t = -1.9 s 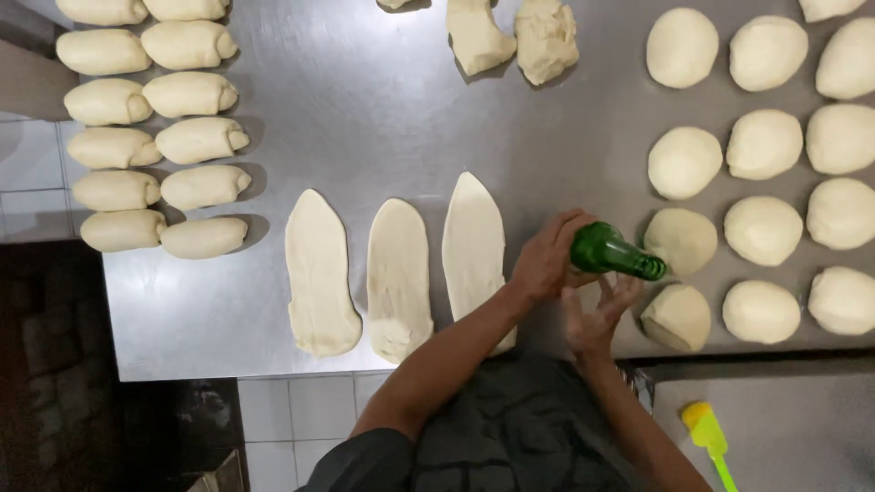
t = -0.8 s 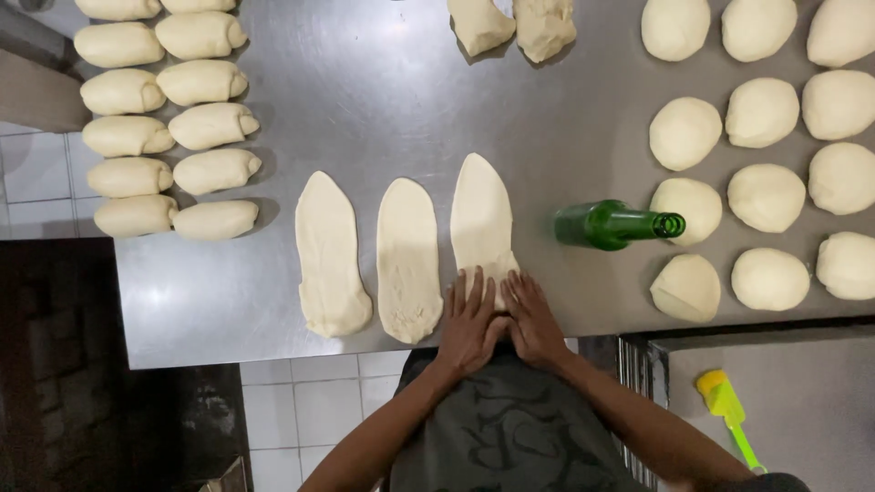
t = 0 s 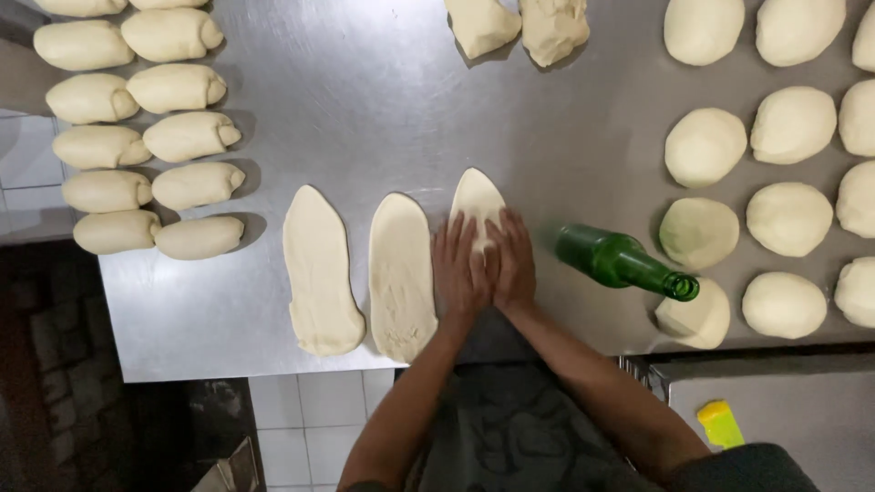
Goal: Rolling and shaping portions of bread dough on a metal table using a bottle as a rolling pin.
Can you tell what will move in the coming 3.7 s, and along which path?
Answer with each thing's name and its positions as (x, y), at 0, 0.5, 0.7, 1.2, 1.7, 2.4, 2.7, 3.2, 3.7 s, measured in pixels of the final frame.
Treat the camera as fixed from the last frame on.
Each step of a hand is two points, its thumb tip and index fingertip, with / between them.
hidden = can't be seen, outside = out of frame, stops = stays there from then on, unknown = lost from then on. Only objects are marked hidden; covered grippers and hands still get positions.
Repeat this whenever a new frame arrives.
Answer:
flattened dough strip: (477, 216) (480, 192) (477, 180) (466, 181) (465, 185) outside outside outside outside
left hand: (476, 246)/(471, 218) (473, 193)/(471, 177) (446, 146)/(462, 142) (445, 155)/(443, 137) (291, 279)/(291, 272) (282, 292)/(278, 286) (291, 291)/(285, 287) (284, 292)/(277, 287) (293, 285)/(280, 273)
right hand: (491, 241)/(492, 217) (498, 189)/(491, 176) (509, 135)/(490, 135) (480, 152)/(476, 143) (464, 215)/(460, 158) outside outside outside (323, 42)/(323, 2)

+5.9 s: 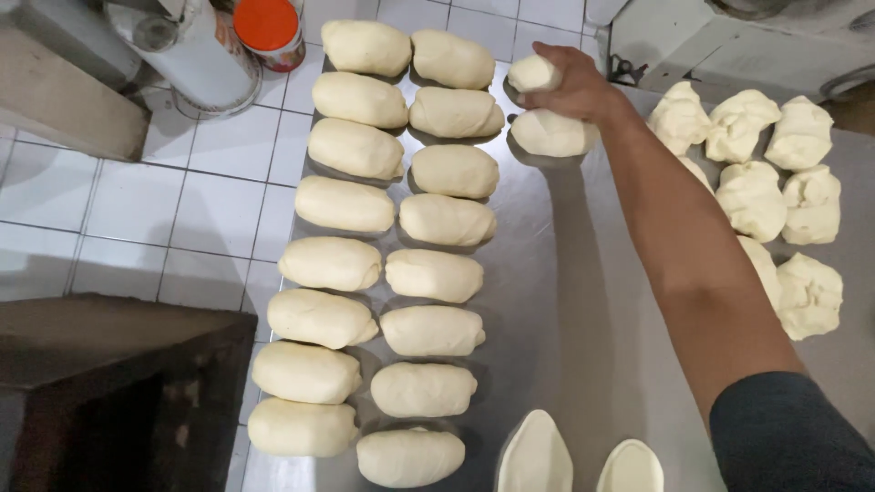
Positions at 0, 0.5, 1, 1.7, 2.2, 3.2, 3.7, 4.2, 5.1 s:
flattened dough strip: (630, 469) outside outside (623, 473) (640, 470) (657, 468) (631, 325) (548, 188) (574, 194)
flattened dough strip: (535, 455) (535, 455) (535, 455) (535, 455) (535, 455) (535, 455) (535, 455) (535, 455) (503, 478)
rolled dough log: (536, 74) (571, 80) stops
right hand: (526, 104)/(537, 47) (616, 474)/(630, 432) outside outside/(648, 461) (660, 485)/(653, 454) (637, 488)/(643, 433) (617, 349)/(621, 288) (533, 206)/(570, 149) outside

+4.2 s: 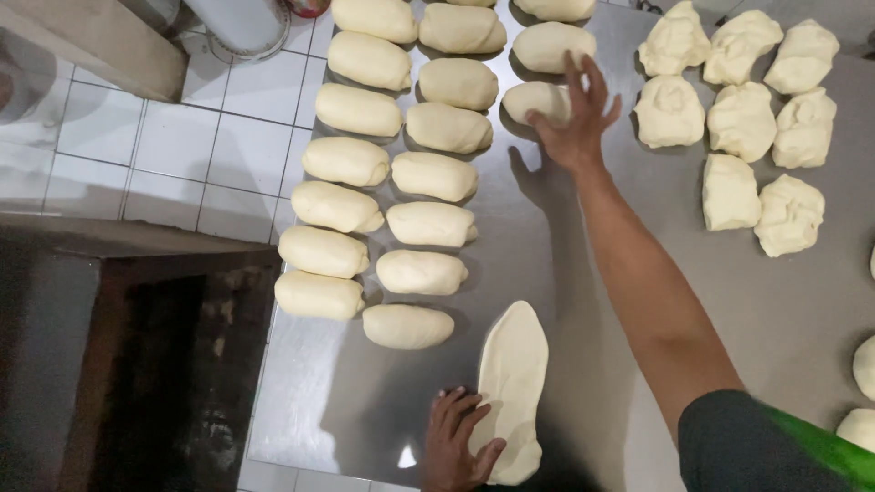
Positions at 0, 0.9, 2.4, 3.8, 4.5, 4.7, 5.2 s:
green glass bottle: (827, 448) (827, 448) (827, 448) (827, 448) (827, 448) (827, 448) (650, 364)
flattened dough strip: (537, 104) (571, 105) stops
flattened dough strip: (511, 391) (505, 372) (542, 340) (582, 164) (575, 157) stops
left hand: (501, 440)/(484, 409) (488, 445)/(489, 417) (539, 361)/(534, 336) (572, 153)/(567, 151) (594, 294)/(594, 272) (632, 385)/(639, 360) (702, 407)/(685, 344)
right hand: (528, 126)/(558, 71) (505, 459)/(508, 427) (568, 346)/(562, 323) (608, 142)/(589, 155) (685, 384)/(731, 401) (771, 427)/(873, 490) (664, 364)/(683, 315)

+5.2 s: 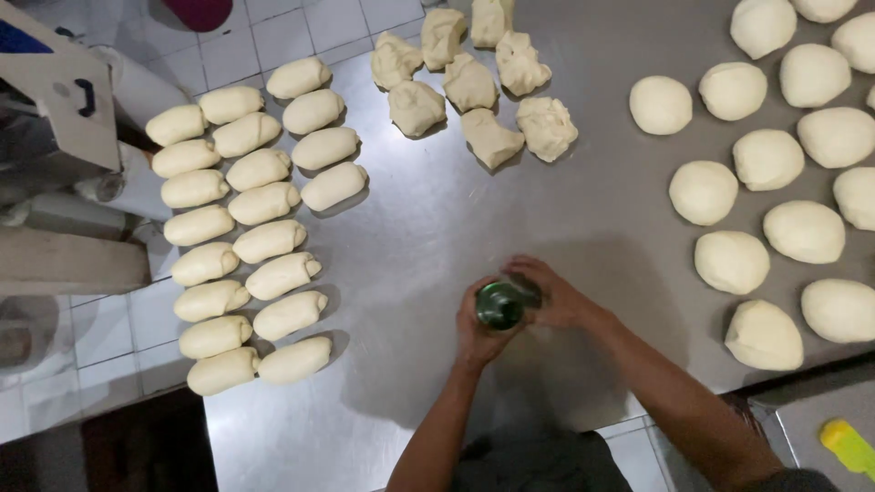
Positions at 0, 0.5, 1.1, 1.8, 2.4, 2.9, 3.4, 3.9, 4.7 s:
green glass bottle: (499, 306) (401, 441) (404, 432) (353, 426) (435, 370) (434, 326) (420, 303) (444, 407) (419, 310)
rough dough portion: (491, 138) (491, 129) (478, 320) (394, 382) (398, 408) (413, 390) (408, 392) (404, 372) (410, 397)
left hand: (528, 322)/(495, 278) (436, 420)/(387, 406) (433, 439)/(390, 411) (386, 442)/(343, 415) (420, 411)/(407, 361) (403, 319)/(398, 322) (391, 298)/(382, 294) (415, 416)/(392, 387) (417, 342)/(381, 296)
right hand: (518, 300)/(515, 254) (490, 149)/(501, 107) (520, 292)/(478, 270) (397, 378)/(426, 336) (420, 395)/(415, 377) (416, 307)/(425, 311) (407, 293)/(409, 282) (433, 427)/(428, 394) (414, 303)/(410, 291)

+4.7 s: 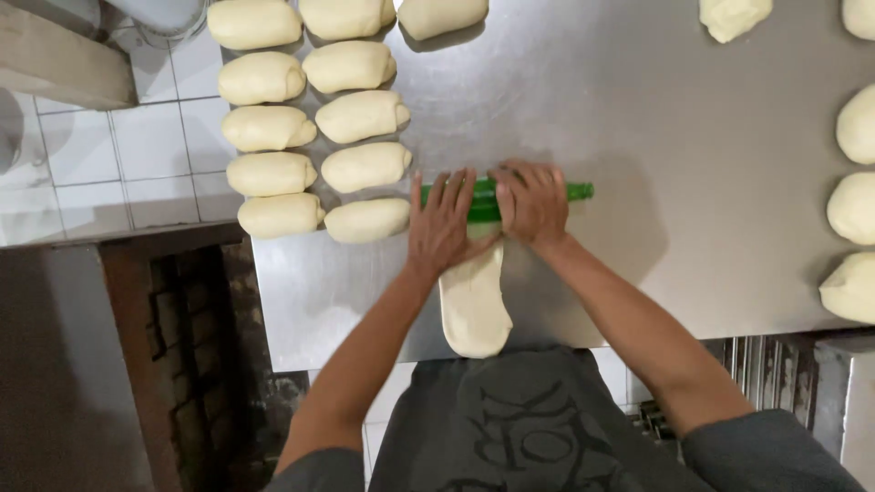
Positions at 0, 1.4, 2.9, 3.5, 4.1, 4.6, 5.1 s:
green glass bottle: (495, 197) (406, 320) (570, 166) (594, 322) (578, 209) (582, 165) (574, 162)
rough dough portion: hidden (657, 265) (577, 249) (572, 243) (576, 279) (586, 255) (586, 255)
left hand: (494, 228)/(468, 170) (433, 352)/(410, 322) (552, 163)/(534, 141) (585, 332)/(567, 294) (578, 240)/(559, 184) (561, 205)/(538, 160) (556, 202)/(528, 164)
right hand: (499, 185)/(496, 172) (685, 219)/(658, 185) (561, 164)/(557, 146) (591, 342)/(595, 297) (577, 200)/(577, 173) outside outside

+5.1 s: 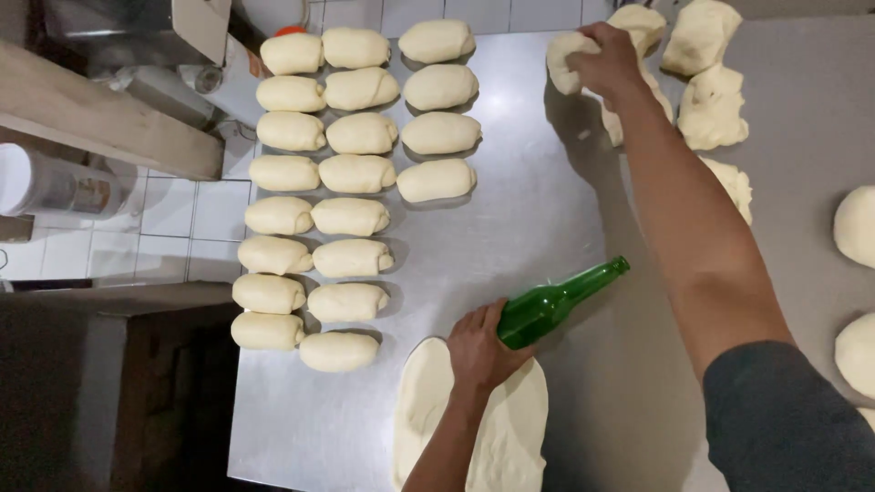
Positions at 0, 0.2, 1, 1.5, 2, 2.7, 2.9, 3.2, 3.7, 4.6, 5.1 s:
green glass bottle: (551, 305) (525, 304) (520, 418) (654, 434) (636, 375) (659, 415) (658, 470) outside (659, 324) (857, 446) (862, 441)
rough dough portion: (570, 61) (658, 158) (626, 449) (633, 423) (624, 416) (622, 392) (626, 382) (625, 399) (618, 426) (613, 411) (609, 403)
left hand: (528, 341)/(504, 299) (524, 345)/(490, 302) (534, 481)/(491, 428) (641, 446)/(646, 408) (619, 391)/(606, 361) (624, 371)/(594, 324) (626, 471)/(607, 425) outside (637, 353)/(624, 290) outside/(638, 462) outside/(611, 466)
right hand: (573, 60)/(576, 32) (711, 155)/(670, 112) (631, 486)/(643, 450) (653, 429)/(653, 404) (635, 388)/(631, 370) (642, 401)/(646, 378) (641, 485)/(648, 447) outside/(646, 471) (648, 299)/(645, 293) (769, 426)/outside (768, 440)/outside

